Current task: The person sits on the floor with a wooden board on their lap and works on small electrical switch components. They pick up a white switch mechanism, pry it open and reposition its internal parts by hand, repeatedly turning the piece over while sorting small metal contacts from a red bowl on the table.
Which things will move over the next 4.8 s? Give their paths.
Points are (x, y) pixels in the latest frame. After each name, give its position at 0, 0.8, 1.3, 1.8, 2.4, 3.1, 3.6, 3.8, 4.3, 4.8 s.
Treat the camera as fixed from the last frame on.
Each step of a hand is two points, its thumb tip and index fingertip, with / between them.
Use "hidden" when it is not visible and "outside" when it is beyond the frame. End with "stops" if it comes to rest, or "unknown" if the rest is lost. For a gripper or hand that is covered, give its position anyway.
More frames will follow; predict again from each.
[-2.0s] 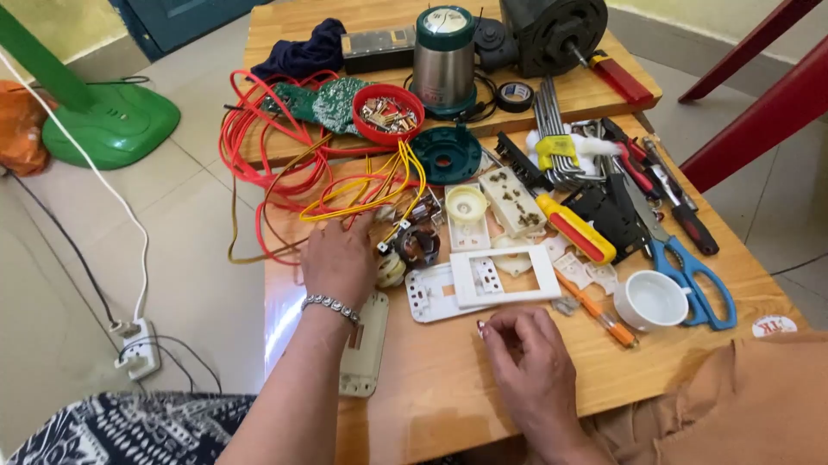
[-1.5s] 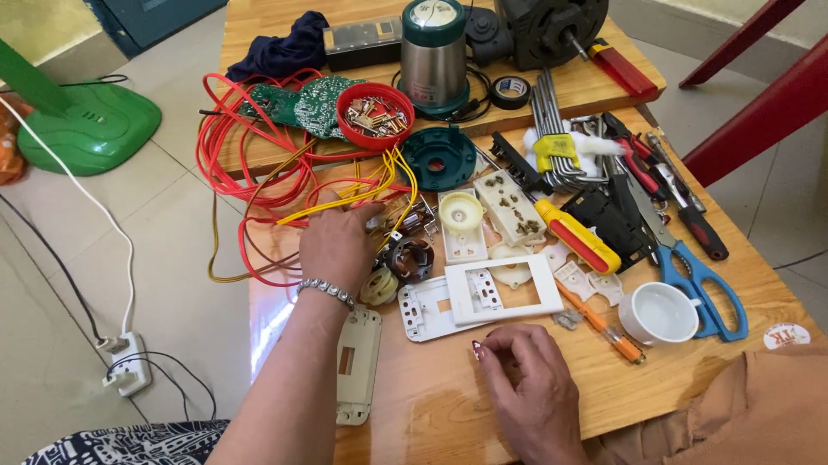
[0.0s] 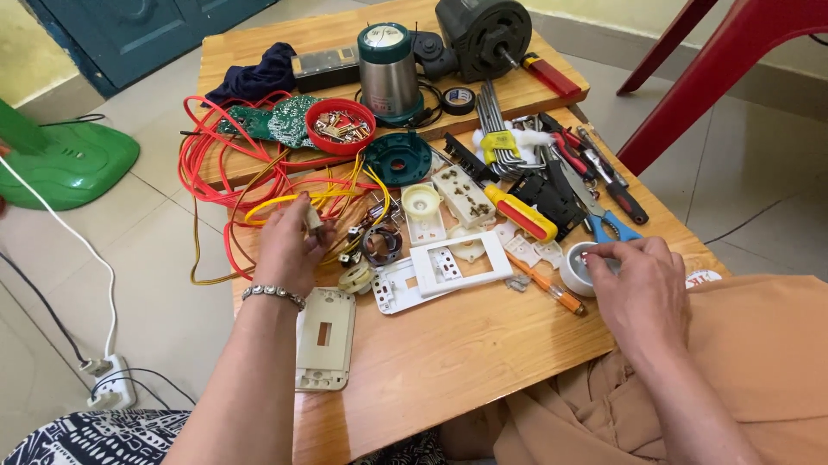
small white plug-like switch mechanism: (312, 218) (398, 274) (464, 317) (457, 321) stops
left hand: (300, 196)/(306, 205) (426, 292)/(431, 276) (480, 348)/(462, 292) (479, 344)/(446, 297) (475, 342)/(441, 299) (470, 341)/(438, 299) (469, 340)/(441, 301) (465, 338)/(437, 298) (465, 342)/(441, 302) (468, 342)/(443, 303)
right hand: (592, 258)/(597, 260) (615, 247)/(621, 236) (592, 252)/(590, 248) (605, 253)/(603, 251) (604, 254)/(601, 239) (604, 249)/(602, 238) (469, 312)/(465, 302) (471, 322)/(464, 318) (456, 315)/(457, 312) (462, 315)/(462, 322)

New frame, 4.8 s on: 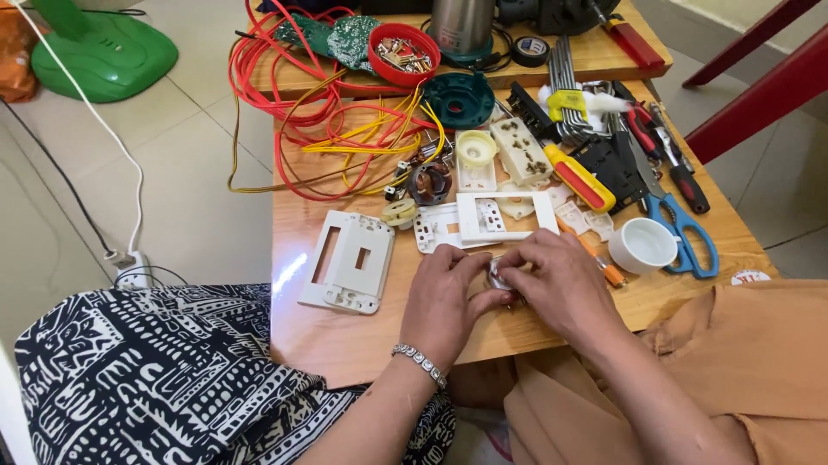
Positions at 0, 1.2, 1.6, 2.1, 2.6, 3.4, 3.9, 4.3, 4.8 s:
small white plug-like switch mechanism: (497, 274) (501, 277) (499, 269) (494, 271) (485, 268) (480, 267) (488, 259) (487, 258) (480, 265)
left hand: (509, 299)/(488, 259) (510, 299)/(487, 260) (508, 294)/(483, 256) (510, 295)/(476, 266) (495, 293)/(469, 273) (484, 285)/(477, 253) (484, 284)/(476, 256) (483, 284)/(475, 260) (482, 285)/(474, 264)
right hand: (505, 272)/(504, 280) (501, 269)/(506, 268) (502, 264)/(508, 262) (502, 258)/(507, 260) (496, 257)/(500, 263) (483, 264)/(491, 265) (499, 260)/(504, 262) (491, 264)/(497, 265) (489, 262)/(490, 263)

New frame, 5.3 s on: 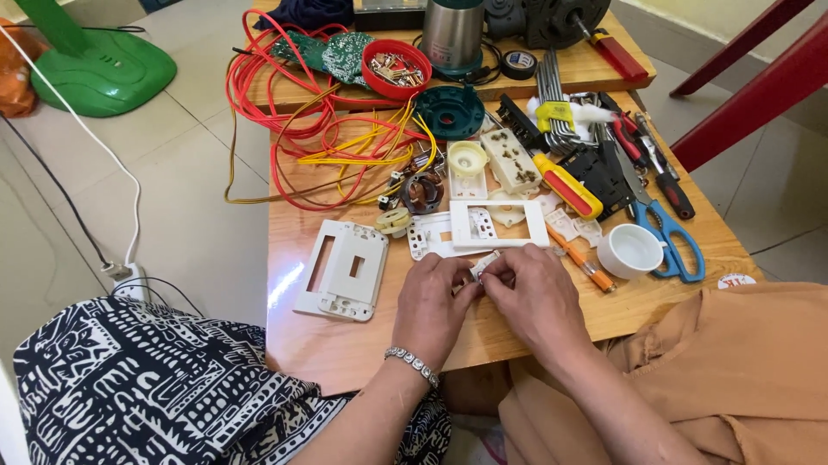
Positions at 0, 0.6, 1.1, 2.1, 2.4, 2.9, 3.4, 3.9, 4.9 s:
right hand: (485, 279)/(489, 280) (483, 272)/(487, 273) (489, 277)/(492, 276) (494, 271)/(501, 273) (484, 275)/(493, 276) (503, 274)/(509, 274) (500, 264)/(507, 267) (483, 270)/(494, 271) (488, 269)/(497, 271)

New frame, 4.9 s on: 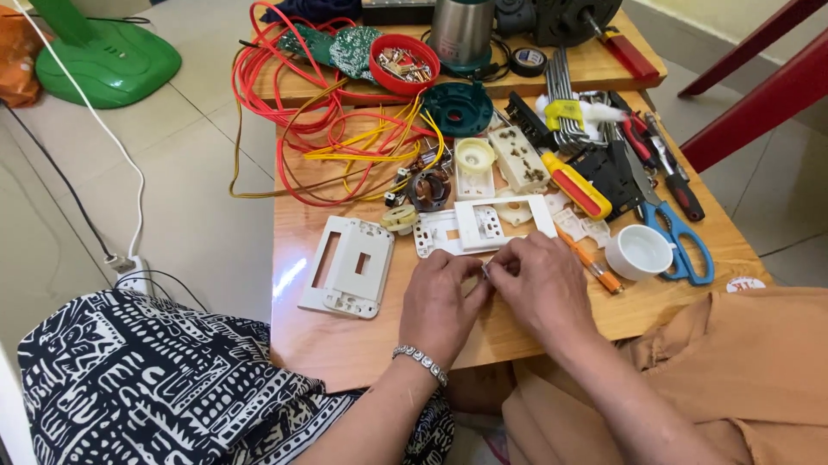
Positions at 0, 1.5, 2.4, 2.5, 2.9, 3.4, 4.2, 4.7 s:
right hand: (493, 268)/(502, 270) (509, 270)/(518, 276) (499, 261)/(508, 264) (500, 267)/(512, 269) (498, 273)/(509, 274) (503, 279)/(510, 280) (500, 278)/(508, 279) (491, 267)/(501, 269)

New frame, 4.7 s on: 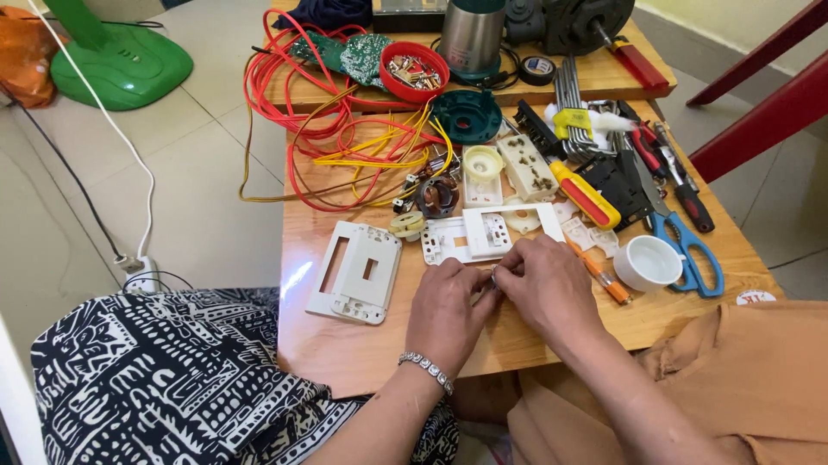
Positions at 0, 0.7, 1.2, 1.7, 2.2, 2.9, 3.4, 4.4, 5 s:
small white plug-like switch mechanism: (494, 275) (508, 273) (508, 272) (508, 277) (511, 282) (510, 281) (508, 278) stops
right hand: (497, 273)/(507, 275) (513, 289)/(522, 291) (520, 279)/(525, 281) (525, 266)/(526, 264) (529, 276)/(535, 279) (528, 276)/(533, 280) (530, 287)/(535, 289) (524, 277)/(515, 272) (519, 277)/(520, 275)

